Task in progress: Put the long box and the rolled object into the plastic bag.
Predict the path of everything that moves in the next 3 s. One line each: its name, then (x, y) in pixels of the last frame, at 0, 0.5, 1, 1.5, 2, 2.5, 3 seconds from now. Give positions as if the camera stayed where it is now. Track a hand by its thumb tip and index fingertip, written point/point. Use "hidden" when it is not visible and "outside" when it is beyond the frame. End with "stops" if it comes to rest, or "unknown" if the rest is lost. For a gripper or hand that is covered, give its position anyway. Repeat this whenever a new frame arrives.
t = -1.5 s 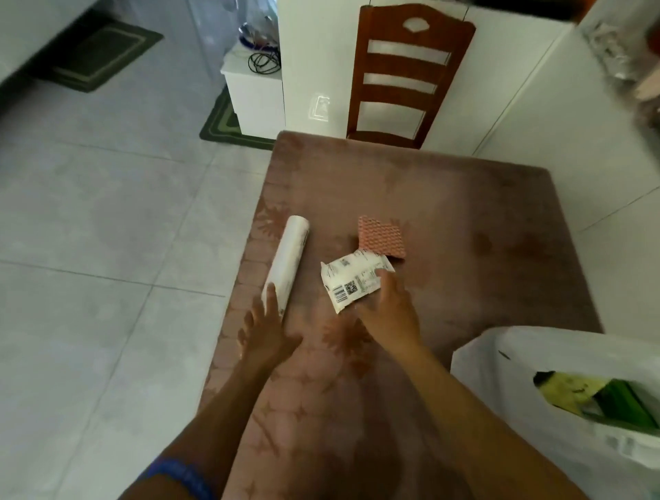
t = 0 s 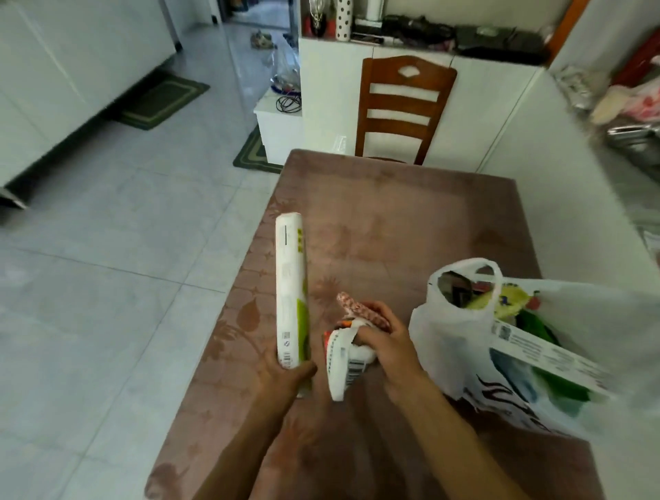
white and green plastic wrap roll: (292, 299) (542, 276) (575, 264) (601, 241) outside (578, 354) (647, 393)
small white packet with barcode: (346, 356) outside (562, 343) (554, 321) (580, 324) (611, 328) (611, 328)
red patterned sponge cloth: (363, 310) outside (592, 310) (582, 307) (597, 313) (611, 319) (611, 319)
white Dove plastic bag: (526, 356) (526, 356) (526, 356) (526, 356) (526, 356) (509, 351) (506, 356)
left hand: (317, 366)/(292, 344) (541, 392)/(519, 340) (555, 366)/(538, 303) (524, 352)/(549, 288) (576, 368)/(591, 313) (543, 276)/(546, 278) (538, 291)/(545, 280)
right hand: (350, 331)/(352, 311) outside/(652, 336) (568, 300)/(575, 314) (579, 322)/(579, 309) (631, 289)/(610, 275) (558, 382)/(549, 335) outside

